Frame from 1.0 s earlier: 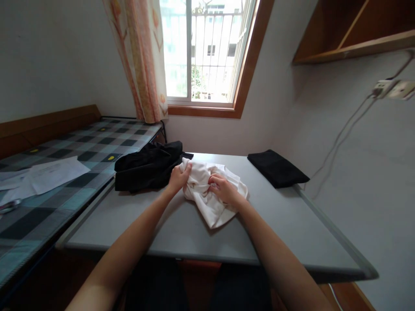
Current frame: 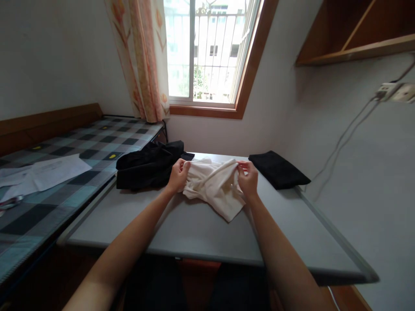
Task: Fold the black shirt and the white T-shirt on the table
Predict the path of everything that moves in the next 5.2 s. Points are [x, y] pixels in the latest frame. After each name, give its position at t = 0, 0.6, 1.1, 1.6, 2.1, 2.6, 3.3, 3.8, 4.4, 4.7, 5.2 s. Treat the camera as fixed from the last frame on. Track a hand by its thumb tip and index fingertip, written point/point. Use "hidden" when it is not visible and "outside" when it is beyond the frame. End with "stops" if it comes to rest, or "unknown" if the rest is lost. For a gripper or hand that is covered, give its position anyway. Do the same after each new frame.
white T-shirt: [214, 186] [214, 184] [212, 182] [204, 197] [199, 194] [209, 188] [205, 187] [209, 189] [161, 122] [162, 168] [157, 167]
left hand: [190, 161]/[188, 167] [198, 179]/[203, 179] [197, 178]/[199, 176] [185, 159]/[185, 164] [197, 175]/[200, 168] [195, 183]/[193, 179] [200, 173]/[198, 173] [209, 194]/[205, 176] [168, 136]/[144, 115] [169, 165]/[156, 155] [197, 170]/[196, 172]
right hand: [238, 164]/[237, 164] [226, 176]/[221, 174] [231, 170]/[232, 172] [245, 167]/[247, 164] [217, 181]/[217, 181] unknown

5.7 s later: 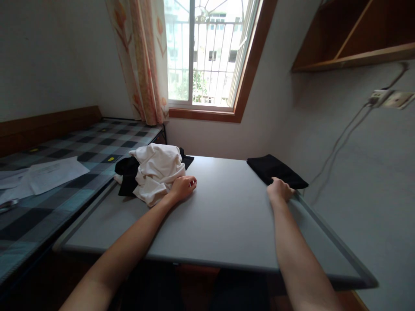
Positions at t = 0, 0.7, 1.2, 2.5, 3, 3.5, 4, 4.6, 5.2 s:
black shirt with pink lettering: [276, 171] [214, 179] [234, 180] [219, 178] [220, 179] [213, 178] [220, 179] [226, 182] [226, 182]
left hand: [195, 184]/[197, 185] [212, 198]/[209, 175] [208, 202]/[211, 192] [180, 166]/[181, 162] [194, 189]/[201, 183] [165, 162]/[161, 152] [189, 178]/[190, 171] [197, 181]/[200, 181] [202, 189]/[206, 191]
right hand: [261, 177]/[265, 174] [218, 181]/[217, 175] [280, 172]/[276, 169] [233, 190]/[229, 181] [231, 190]/[229, 181] [233, 188]/[232, 179] [271, 178]/[273, 168] [233, 182]/[234, 175] [243, 168]/[241, 172]

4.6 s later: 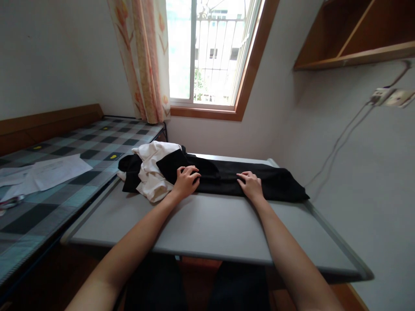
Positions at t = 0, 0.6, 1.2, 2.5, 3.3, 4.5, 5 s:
black shirt with pink lettering: [227, 179] [228, 179] [228, 187] [229, 190] hidden [217, 173] [224, 163]
left hand: [199, 179]/[202, 178] [204, 186]/[208, 188] [202, 190]/[205, 178] [209, 189]/[202, 196] [204, 180]/[206, 182] [196, 164]/[194, 164] [205, 171]/[189, 146]
right hand: [234, 179]/[235, 173] [244, 166]/[242, 170] [237, 159]/[240, 158] [232, 167]/[233, 170] unknown

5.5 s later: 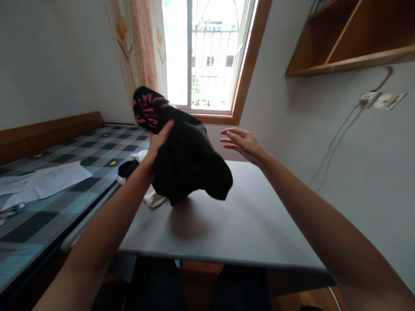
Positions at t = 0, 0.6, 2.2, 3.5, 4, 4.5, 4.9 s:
black shirt with pink lettering: [187, 165] [168, 165] [156, 167] [152, 166] stops
right hand: [225, 133]/[221, 135] [225, 170]/[225, 171] [232, 183]/[231, 181] [233, 184]/[231, 181] [233, 184]/[231, 181] [235, 182]/[235, 177] [232, 182]/[239, 176]

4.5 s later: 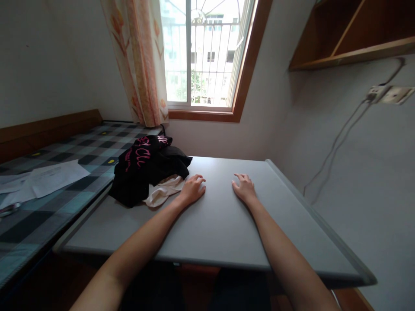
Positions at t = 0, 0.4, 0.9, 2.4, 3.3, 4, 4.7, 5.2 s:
black shirt with pink lettering: [147, 165] [147, 165] [147, 165] [147, 165] [148, 164] [206, 176] [228, 179] [227, 179]
left hand: [204, 187]/[206, 181] [211, 194]/[208, 182] unknown

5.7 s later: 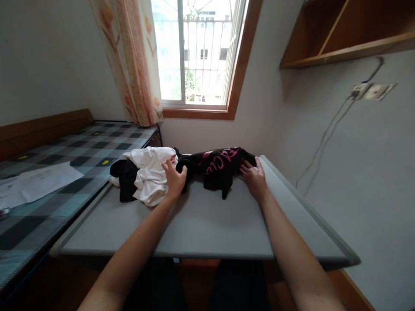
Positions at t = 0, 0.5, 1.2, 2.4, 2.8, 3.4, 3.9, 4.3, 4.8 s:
black shirt with pink lettering: [217, 168] [214, 169] [216, 172] [205, 174] [211, 174] [220, 175] [206, 176] [205, 178] [210, 175]
left hand: [185, 165]/[181, 155] [217, 203]/[224, 191] [212, 192]/[220, 183] [166, 160]/[163, 152] [199, 178]/[207, 173] [197, 178]/[203, 169] [191, 176]/[200, 165] [202, 178]/[205, 176] [189, 172]/[193, 162]
right hand: [249, 166]/[253, 155] [236, 174]/[233, 168] [234, 173]/[232, 175] [230, 174]/[237, 161] [230, 175]/[238, 162] unknown

